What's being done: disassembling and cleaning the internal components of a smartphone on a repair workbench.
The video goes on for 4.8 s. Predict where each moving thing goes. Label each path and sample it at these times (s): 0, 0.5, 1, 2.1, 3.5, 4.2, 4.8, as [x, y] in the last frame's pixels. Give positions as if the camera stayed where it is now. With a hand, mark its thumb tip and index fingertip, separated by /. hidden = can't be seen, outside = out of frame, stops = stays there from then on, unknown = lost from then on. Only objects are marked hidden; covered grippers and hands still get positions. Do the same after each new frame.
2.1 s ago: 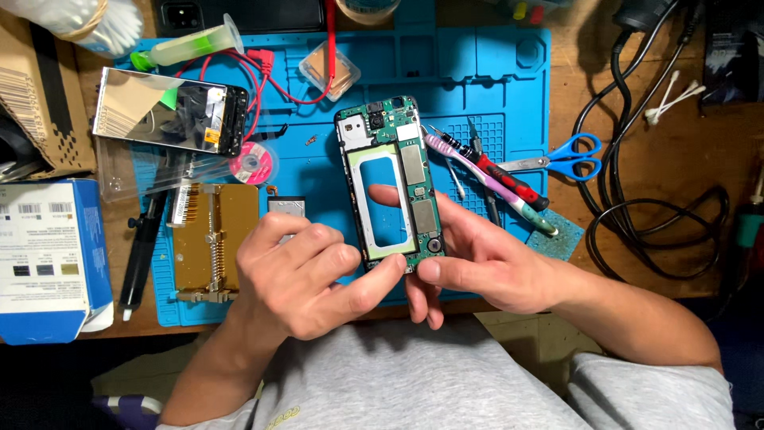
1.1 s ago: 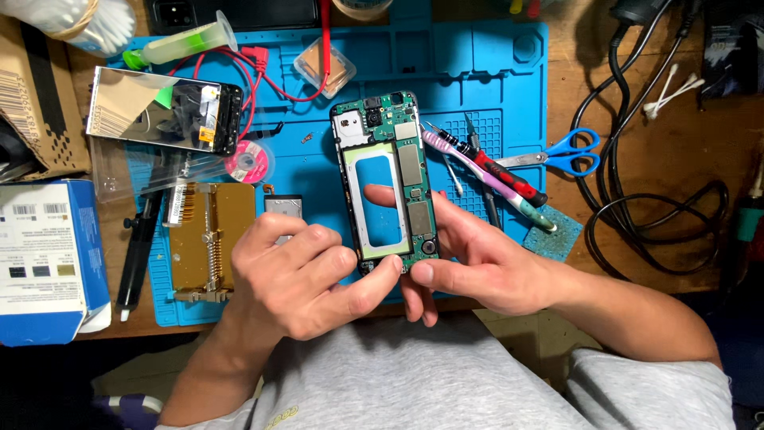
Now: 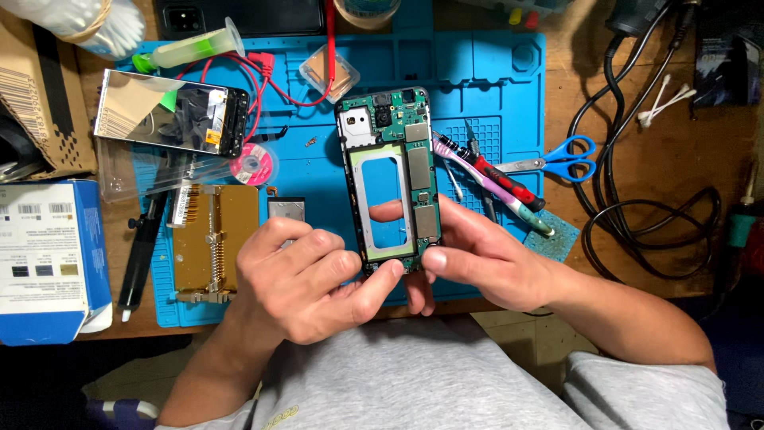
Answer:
black phone midframe: [383, 189] [374, 209] [342, 270] [343, 259] [339, 259] [350, 272] [373, 275]
green phone motherboard: [419, 173] [409, 192] [370, 253] [367, 235] [363, 249] [375, 258] [400, 258]
left hand: [378, 262]/[397, 270] [397, 327]/[388, 281] [294, 226]/[288, 192] [275, 224]/[277, 188] [281, 231]/[284, 221] [315, 230]/[317, 222] [344, 223]/[345, 206]
right hand: [427, 255]/[379, 212] [425, 267]/[383, 251] [392, 314]/[355, 299] [400, 306]/[366, 278] [380, 303]/[361, 275] [392, 270]/[373, 273] [401, 242]/[377, 247]

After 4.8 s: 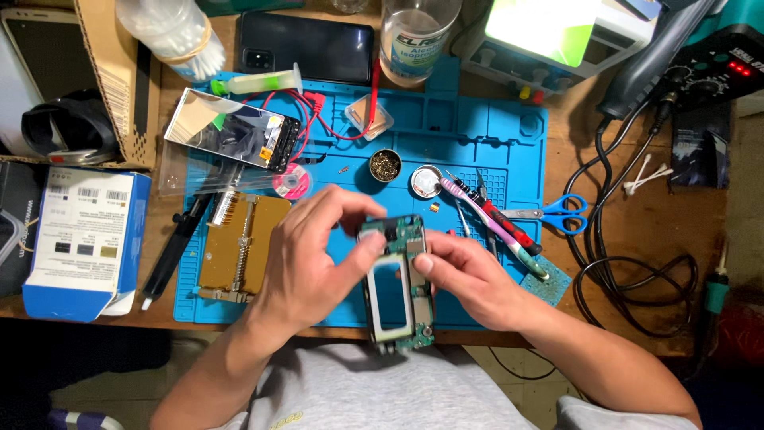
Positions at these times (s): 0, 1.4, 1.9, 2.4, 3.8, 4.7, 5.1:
black phone midframe: [393, 285] [380, 262] [379, 255] [381, 253] [384, 252] [383, 249] [378, 249]
green phone motherboard: [418, 274] [400, 250] [398, 245] stops
left hand: [378, 234]/[378, 221] [380, 326]/[388, 239] [380, 321]/[385, 236] [382, 319]/[391, 232] [386, 315]/[390, 234] [384, 321]/[377, 207] [380, 330]/[378, 207]
right hand: [420, 260]/[395, 265] [435, 220]/[435, 192] [488, 204]/[498, 219] [464, 278]/[483, 267] [437, 210]/[454, 197] [432, 198]/[457, 198] [434, 198]/[453, 196]

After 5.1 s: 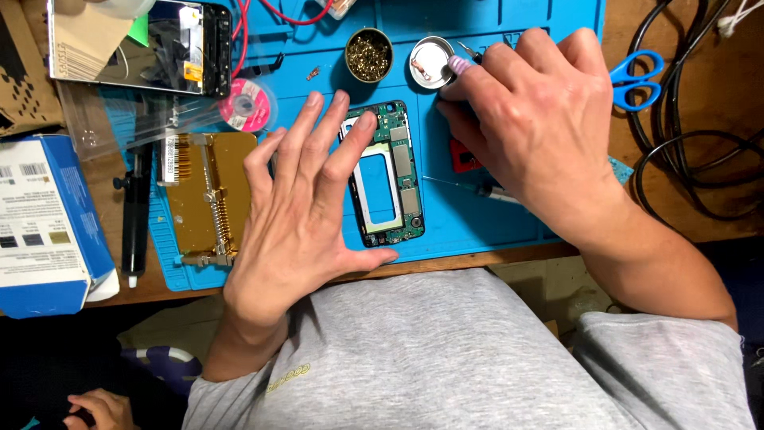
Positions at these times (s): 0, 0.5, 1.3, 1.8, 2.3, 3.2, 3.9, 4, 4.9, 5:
red and black screwdriver: hidden hidden [476, 36] [490, 31] [496, 22] [514, 12] [524, 15] [529, 17] [567, 59] [567, 59]
purple and white toothbrush: [460, 66] [462, 56] [459, 52] [466, 49] [466, 46] [470, 37] stops
left hand: [398, 267]/[368, 123] [393, 265]/[372, 127] [393, 253]/[356, 120] stops
right hand: [445, 91]/[472, 84] [441, 95]/[478, 81] [448, 72]/[480, 80] [445, 84]/[481, 80] [443, 77]/[476, 75] [453, 59]/[479, 73] [441, 74]/[471, 97] [442, 72]/[460, 98] [440, 77]/[448, 97] [438, 75]/[440, 96]

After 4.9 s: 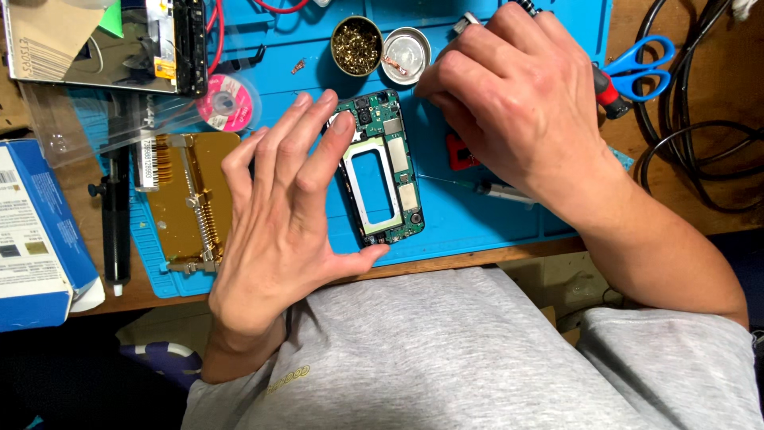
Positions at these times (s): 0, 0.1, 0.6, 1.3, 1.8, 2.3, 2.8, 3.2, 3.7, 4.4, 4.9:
black phone midframe: [375, 171] [375, 172] [374, 172] [369, 170] [363, 178] [361, 169] [365, 172] [366, 174] [372, 181] [393, 177] [411, 177]
green phone motherboard: [398, 156] [397, 157] [398, 158] [397, 152] [392, 162] [392, 154] [394, 156] [396, 157] [406, 163] [398, 170] [376, 183]
left hand: [388, 254]/[347, 127] [386, 255]/[348, 127] [389, 254]/[341, 129] [399, 240]/[332, 153] [402, 282]/[282, 154] [402, 276]/[289, 146] [403, 279]/[301, 145] [402, 284]/[295, 140] [404, 291]/[307, 149] [411, 255]/[338, 154] [408, 277]/[391, 194]
right hand: [433, 68]/[441, 90] [430, 66]/[432, 89] [427, 86]/[445, 78] [416, 94]/[429, 85] [425, 175]/[418, 179] [433, 185]/[417, 166] [448, 202]/[404, 148] [431, 216]/[396, 163] [433, 221]/[374, 162] [415, 222]/[375, 148] [408, 245]/[428, 186]

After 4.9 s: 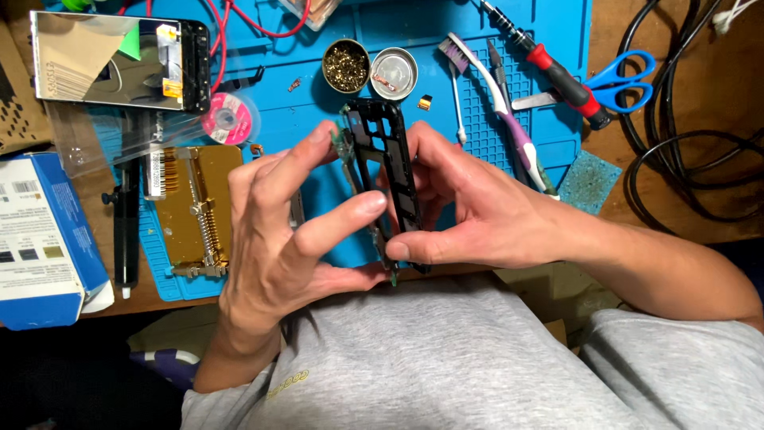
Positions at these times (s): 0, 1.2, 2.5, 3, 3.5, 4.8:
black phone midframe: [392, 185] [395, 186] [378, 204] [392, 192] [386, 193] [372, 128]
green phone motherboard: [359, 191] [343, 193] [329, 216] [334, 198] [338, 197] [410, 126]
left hand: [391, 281]/[372, 201] [402, 280]/[334, 180] [400, 298]/[301, 194] [400, 306]/[306, 155] [403, 302]/[299, 157] [342, 229]/[283, 159]
right hand: [389, 249]/[409, 194] [418, 237]/[404, 192] [414, 262]/[391, 216] [421, 223]/[388, 201] [416, 238]/[391, 200] [400, 210]/[374, 134]

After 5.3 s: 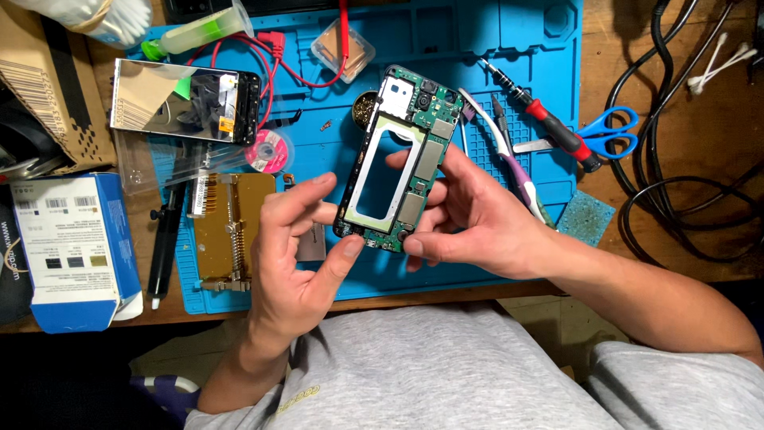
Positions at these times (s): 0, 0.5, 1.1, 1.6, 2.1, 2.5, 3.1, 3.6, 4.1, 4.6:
black phone midframe: [393, 161] [397, 168] [393, 172] [391, 171] [392, 172] [390, 190] [383, 241] [395, 239] [345, 213] [356, 233]
green phone motherboard: [427, 161] [429, 171] [426, 171] [425, 166] [423, 177] [424, 182] [414, 226] [425, 221] [370, 192] [381, 212]
left hand: [356, 241]/[322, 182] [364, 251]/[341, 191] [370, 261]/[343, 194] [373, 265]/[337, 193] [368, 254]/[337, 178] [386, 288]/[338, 175] [392, 337]/[309, 216] [412, 324]/[354, 208] [400, 285]/[280, 203] [387, 333]/[301, 196]
right hand: [408, 249]/[391, 165] [414, 225]/[391, 173] [416, 222]/[395, 192] [417, 220]/[394, 191] [408, 229]/[387, 183] [420, 236]/[388, 192] [420, 263]/[378, 234] [424, 216]/[403, 239] [461, 142]/[465, 138] [433, 151]/[454, 140]

